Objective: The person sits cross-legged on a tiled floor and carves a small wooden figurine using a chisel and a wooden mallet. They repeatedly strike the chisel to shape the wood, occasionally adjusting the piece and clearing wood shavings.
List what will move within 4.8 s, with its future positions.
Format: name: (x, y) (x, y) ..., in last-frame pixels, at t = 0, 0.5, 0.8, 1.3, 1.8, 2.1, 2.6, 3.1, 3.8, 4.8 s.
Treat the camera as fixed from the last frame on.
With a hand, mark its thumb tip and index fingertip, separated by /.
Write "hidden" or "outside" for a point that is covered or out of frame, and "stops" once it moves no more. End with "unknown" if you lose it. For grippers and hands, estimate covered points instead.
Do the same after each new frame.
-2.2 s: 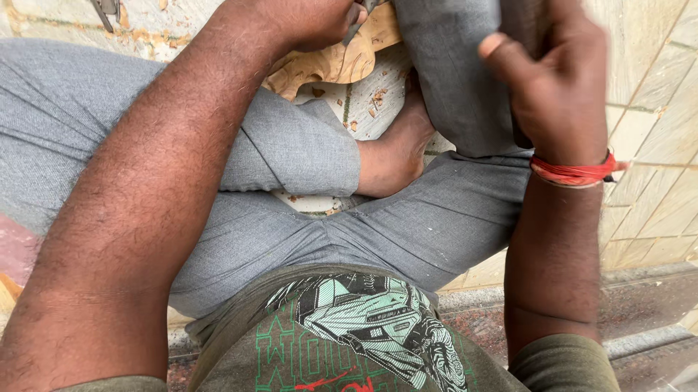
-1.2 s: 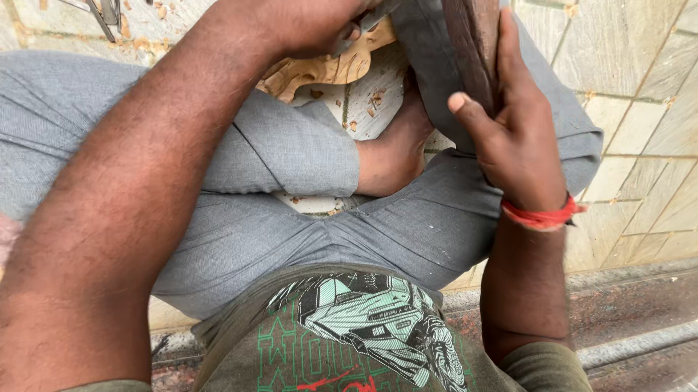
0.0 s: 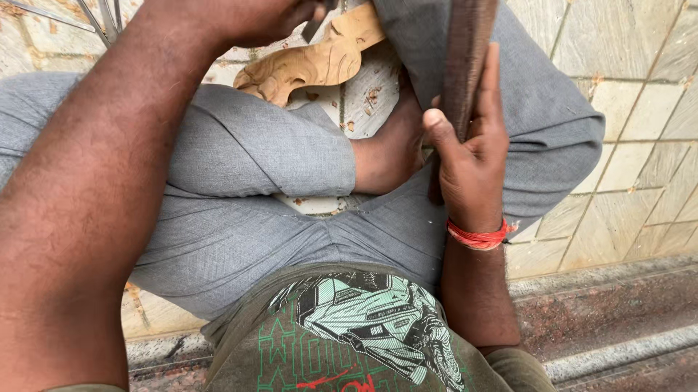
flat steel chisel: (321, 13) (364, 14) (368, 15) (387, 4) outside outside outside outside outside outside
dark wooden mallet stick: (464, 71) (511, 73) (472, 68) (510, 40) (496, 31) (489, 29) (475, 31) (534, 13) (525, 13) outside
left hand: outside/(314, 14) (352, 7)/(340, 13) (362, 2)/(355, 19) outside outside outside outside outside outside outside
right hand: (429, 117)/(491, 51) (472, 111)/(546, 56) (441, 113)/(505, 39) (459, 103)/(528, 37) (447, 94)/(517, 32) (447, 89)/(517, 28) (438, 86)/(504, 15) (456, 82)/(535, 2) (459, 85)/(539, 9) (468, 69)/outside

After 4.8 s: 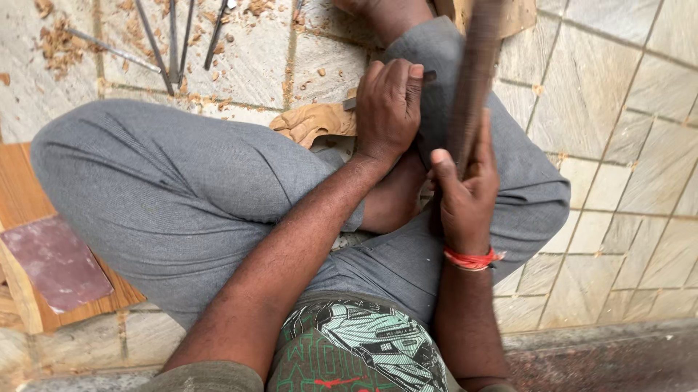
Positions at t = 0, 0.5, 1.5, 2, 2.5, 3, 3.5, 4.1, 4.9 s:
dark wooden mallet stick: (471, 98) (453, 94) (492, 107) (450, 117) (479, 110) (466, 108) (448, 108) (479, 109) (454, 114)
left hand: (417, 66)/(409, 83) (419, 65)/(411, 79) (424, 73)/(418, 80) (413, 64)/(408, 71) (414, 64)/(409, 67) (416, 66)/(410, 74) (416, 69)/(411, 79) (429, 79)/(420, 92) (421, 75)/(415, 89)
right hand: (437, 153)/(486, 110) (428, 153)/(480, 103) (455, 157)/(509, 120) (436, 163)/(475, 112) (450, 148)/(487, 97) (445, 149)/(484, 99) (438, 152)/(481, 103) (452, 157)/(498, 114) (436, 155)/(486, 107)

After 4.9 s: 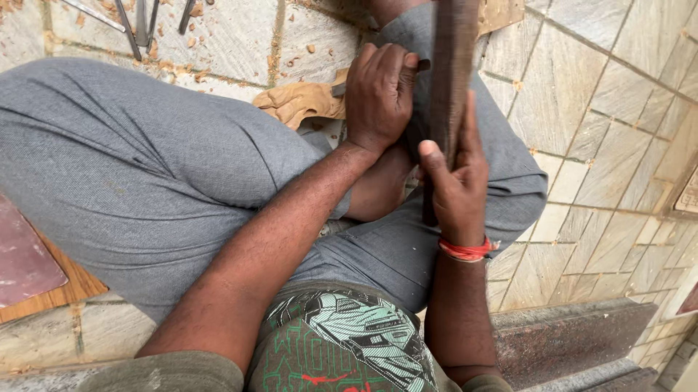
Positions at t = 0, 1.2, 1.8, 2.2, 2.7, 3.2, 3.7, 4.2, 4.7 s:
flat steel chisel: (382, 77) (355, 69) (318, 48) (341, 47) (348, 52) (346, 59) (347, 67) (355, 67) (359, 65)
dark wooden mallet stick: (448, 98) (458, 103) (469, 115) (464, 116) (467, 77) (446, 61) (465, 83) (437, 82) (470, 92)
left hand: (415, 54)/(407, 70) (375, 35)/(377, 36) (326, 40)/(323, 38) (343, 52)/(339, 43) (349, 64)/(346, 35) (346, 68)/(349, 42) (341, 72)/(352, 51) (347, 78)/(362, 53) (344, 81)/(360, 56)
right hand: (429, 140)/(481, 92) (431, 148)/(474, 106) (444, 152)/(485, 116) (431, 158)/(480, 115) (437, 103)/(482, 36) (431, 89)/(445, 40) (438, 99)/(458, 40) (426, 120)/(461, 49) (443, 119)/(490, 51)

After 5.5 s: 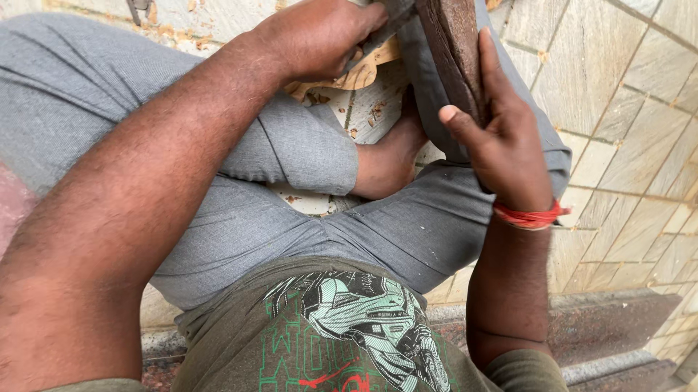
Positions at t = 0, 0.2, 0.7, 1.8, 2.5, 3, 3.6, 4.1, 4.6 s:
flat steel chisel: (384, 30) (378, 29) (369, 34) (381, 46) (373, 25) (380, 30) (378, 51) (378, 52) (391, 42)
dark wooden mallet stick: (458, 60) (487, 61) (478, 73) (469, 76) (480, 93) (479, 86) (459, 87) (442, 90) (489, 88)
right hand: (442, 107)/(486, 24) (454, 106)/(508, 39) (451, 118)/(504, 60) (438, 120)/(497, 61) (439, 133)/(503, 88) (437, 128)/(505, 84) (418, 132)/(485, 81) (419, 137)/(481, 86) (438, 133)/(509, 91)

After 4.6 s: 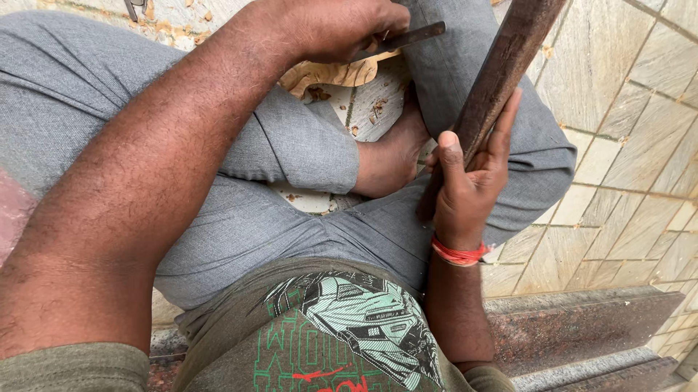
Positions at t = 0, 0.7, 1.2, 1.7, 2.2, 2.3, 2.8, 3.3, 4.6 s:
flat steel chisel: (395, 42) (385, 49) (392, 25) (389, 31) (349, 15) (340, 8) (284, 1) (302, 16) (336, 14)
dark wooden mallet stick: (494, 89) (443, 84) (485, 88) (448, 85) (460, 85) (459, 89) (459, 82) (474, 48) hidden
left hand: (374, 41)/(388, 32) (364, 44)/(381, 39) (358, 34)/(385, 17) (365, 30)/(376, 24) (342, 9)/(347, 11) outside (312, 7)/(300, 1) (319, 15)/(302, 7) (341, 12)/(322, 4)
right hand: (442, 135)/(514, 93) (413, 138)/(469, 91) (440, 134)/(504, 89) (419, 131)/(486, 81) (426, 133)/(481, 86) (429, 131)/(475, 90) (431, 121)/(478, 84) (420, 90)/(494, 2) unknown

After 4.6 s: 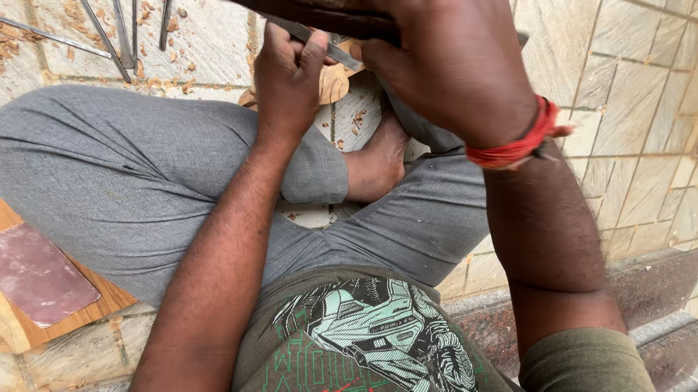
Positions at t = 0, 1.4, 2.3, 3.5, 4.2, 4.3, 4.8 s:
flat steel chisel: (311, 39) (288, 13) (327, 8) (362, 32) (359, 39) (356, 39) (351, 41)
dark wooden mallet stick: hidden (543, 174) (512, 152) (440, 38) (428, 42) (424, 42) (422, 52)
left hand: (315, 37)/(296, 34) (280, 46)/(286, 26) (323, 23)/(331, 6) (384, 3)/(376, 21) (388, 8)/(375, 32) (386, 8)/(375, 32) (379, 10)/(369, 34)

